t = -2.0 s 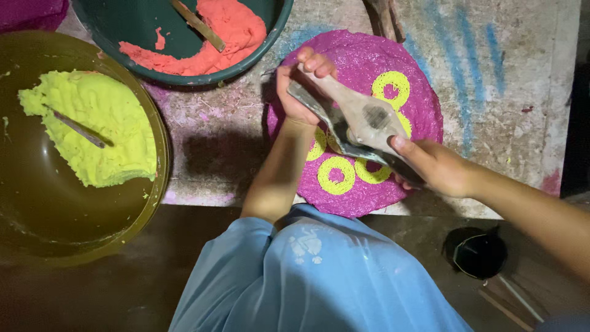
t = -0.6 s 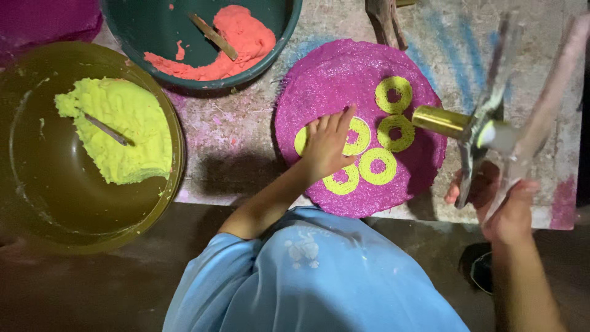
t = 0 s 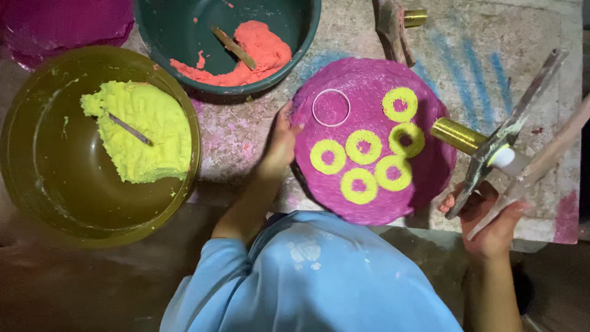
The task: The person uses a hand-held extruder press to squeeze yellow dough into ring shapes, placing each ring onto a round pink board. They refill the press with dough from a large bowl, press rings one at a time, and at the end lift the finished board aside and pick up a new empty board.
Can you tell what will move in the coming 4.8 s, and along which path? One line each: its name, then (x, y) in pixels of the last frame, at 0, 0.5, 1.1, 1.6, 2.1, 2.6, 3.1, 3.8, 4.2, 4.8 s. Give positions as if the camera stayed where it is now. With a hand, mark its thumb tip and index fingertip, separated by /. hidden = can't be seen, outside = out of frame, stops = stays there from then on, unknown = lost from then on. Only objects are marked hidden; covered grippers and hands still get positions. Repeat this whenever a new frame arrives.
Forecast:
dark metal dough press with brass nozzle (yellow dough): (502, 154) (464, 144) (356, 146) (337, 134) (330, 123) (373, 109) (448, 146) (340, 186) (242, 262) (74, 197)
thin white guide ring: (331, 108) (326, 140) hidden hidden (325, 146) (325, 146) (327, 143) (347, 98) stops
left hand: (307, 121)/(293, 94) (314, 164)/(326, 155) (277, 78)/(310, 81) (266, 86)/(282, 100) (253, 71)/(271, 88) (293, 82)/(320, 82) (325, 161)/(328, 107) (370, 214)/(371, 214) (230, 242)/(249, 221) (65, 222)/(92, 190)
right hand: (533, 207)/(459, 193) (493, 197)/(435, 174) (395, 150)/(386, 188) (365, 144)/(381, 168) (351, 137)/(361, 143) (399, 129)/(409, 132) (478, 184)/(432, 178) (378, 229)/(400, 195) (262, 261)/(281, 225) (100, 111)/(65, 105)

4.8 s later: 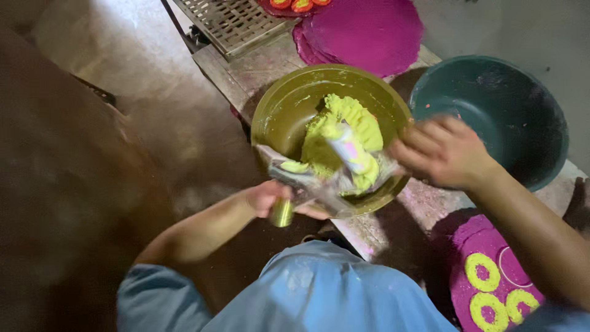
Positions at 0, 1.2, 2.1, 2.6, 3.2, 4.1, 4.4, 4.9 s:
dark metal dough press with brass nozzle (yellow dough): (309, 180) (298, 129) (317, 143) (315, 155) (307, 130) (259, 110) (342, 153) (456, 265)
long thin metal knife: hidden (376, 154) (382, 160) (345, 166) (345, 138) (348, 142) (346, 147) (343, 156)
left hand: (293, 192)/(317, 183) (302, 152)/(307, 146) (317, 159)/(317, 123) (319, 169)/(319, 149) (315, 141)/(305, 106) (276, 121)/(265, 105) (335, 186)/(339, 183) (447, 235)/(453, 241)
right hand: (400, 157)/(393, 141) (381, 163)/(374, 142) (408, 168)/(392, 158) (379, 184)/(369, 164) (368, 172)/(361, 154) (393, 167)/(386, 148) (423, 160)/(444, 95) (528, 313)/(556, 273)

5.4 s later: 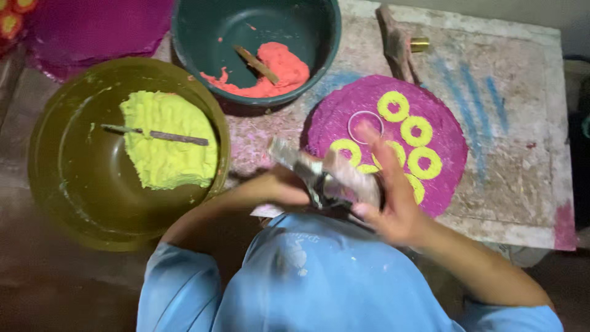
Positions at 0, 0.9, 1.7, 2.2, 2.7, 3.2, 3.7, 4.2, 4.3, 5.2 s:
dark metal dough press with brass nozzle (yellow dough): (332, 182) (468, 153) (375, 183) (394, 141) (371, 141) (375, 126) (393, 145) (484, 172) (489, 178) (502, 190)
thin white guide ring: (366, 127) (366, 127) (366, 127) (366, 127) (366, 127) (366, 127) (366, 127) (354, 167) (353, 167) (349, 164)
left hand: (341, 183)/(353, 185) (329, 170)/(311, 154) (310, 118)/(357, 104) (336, 112)/(347, 96) (304, 102)/(320, 103) (323, 86)/(331, 89) (331, 101)/(358, 99) (366, 184)/(367, 155) (369, 179)/(370, 160) (356, 167)/(360, 164)
right hand: (361, 210)/(382, 142) (460, 218)/(436, 177) (425, 205)/(380, 220) (436, 175)/(416, 202) (398, 172)/(400, 206) (397, 160)/(391, 169) (427, 176)/(431, 200) (520, 225)/(452, 205) (519, 233)/(450, 206) (519, 242)/(451, 217)

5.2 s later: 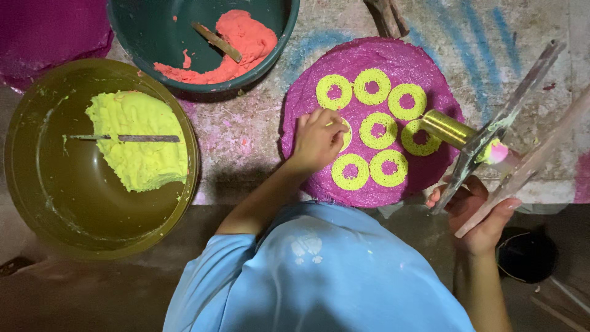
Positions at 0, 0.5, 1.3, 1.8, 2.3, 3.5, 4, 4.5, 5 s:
dark metal dough press with brass nozzle (yellow dough): (498, 152) (525, 133) (423, 36) stops
brown dough press with brass nozzle (red dough): (386, 17) (386, 17) (386, 17) outside (232, 200) outside outside outside outside
thin white guide ring: (334, 134) (331, 131) (249, 157) (241, 153) stops
short wooden spatula: (217, 41) (217, 41) (217, 41) (217, 41) (217, 41) (199, 22) (237, 84) (210, 85) (243, 13)
left hand: (340, 137)/(344, 133) (333, 154)/(323, 101) (258, 166)/(238, 140) (227, 160)/(204, 122) (200, 203)/(207, 197) (130, 6)/(127, 5) (149, 11)/(159, 22) outside/(154, 8) outside
right hand: (523, 206)/(448, 182) (529, 159)/(498, 143) (391, 5)/outside outside (243, 191)/(229, 148) (210, 27)/(213, 25) (254, 89)/(254, 89) (220, 87)/(214, 83) (265, 24)/(256, 22)

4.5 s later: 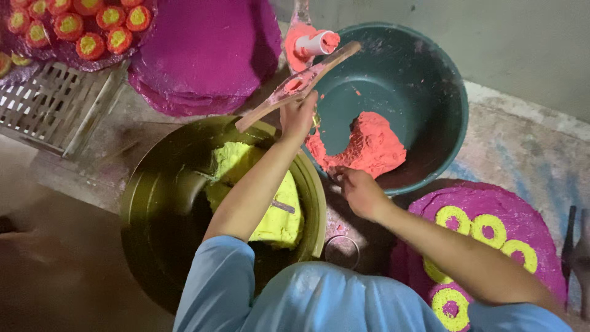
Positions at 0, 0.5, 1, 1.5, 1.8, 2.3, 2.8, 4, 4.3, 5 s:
brown dough press with brass nozzle (red dough): (300, 70) (314, 88) (356, 144) (348, 140) (323, 131) (310, 110) (332, 100) outside outside outside
short wooden spatula: (329, 172) (413, 149) (364, 161) (356, 163) (385, 149) (388, 133) (358, 118) (371, 159) stops
left hand: (315, 92)/(315, 98) (321, 87)/(318, 68) (349, 159)/(358, 126) (343, 146)/(349, 117) (316, 136)/(315, 101) (322, 124)/(315, 103) (333, 113)/(322, 85) (407, 306)/(408, 274) outside/(466, 314) (477, 261)/(515, 261)
right hand: (340, 180)/(332, 171) (436, 169)/(420, 158) (386, 176)/(374, 163) (385, 175)/(375, 157) (458, 182)/(426, 154) (425, 165)/(413, 139) (382, 149)/(370, 135) outside outside outside

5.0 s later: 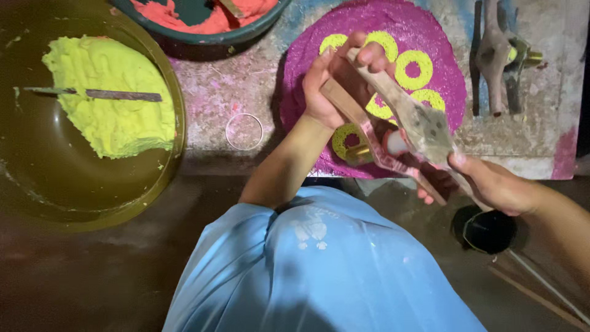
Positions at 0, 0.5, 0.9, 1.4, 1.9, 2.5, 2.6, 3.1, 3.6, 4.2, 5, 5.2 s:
brown dough press with brass nozzle (red dough): (406, 134) (386, 128) (390, 102) (365, 80) (411, 75) (422, 81) (420, 75) (433, 128) (433, 125) (461, 92) (454, 44) (448, 49)
left hand: (323, 56)/(361, 39) (317, 55)/(334, 63) (317, 24)/(338, 16) (293, 7)/(308, 9) outside outside/(373, 12) outside/(375, 5) (382, 43)/(396, 54) (387, 33)/(399, 55) outside/(425, 22) outside outside
right hand: (452, 152)/(416, 177) (426, 152)/(408, 177) (440, 125)/(397, 140) (398, 98)/(392, 131) (470, 93)/(426, 108) (454, 101)/(442, 132) (448, 97)/(442, 124) (466, 158)/(451, 187) (452, 154)/(443, 175) (485, 120)/(474, 136) (477, 68)/(468, 85) (470, 71)/(462, 95)

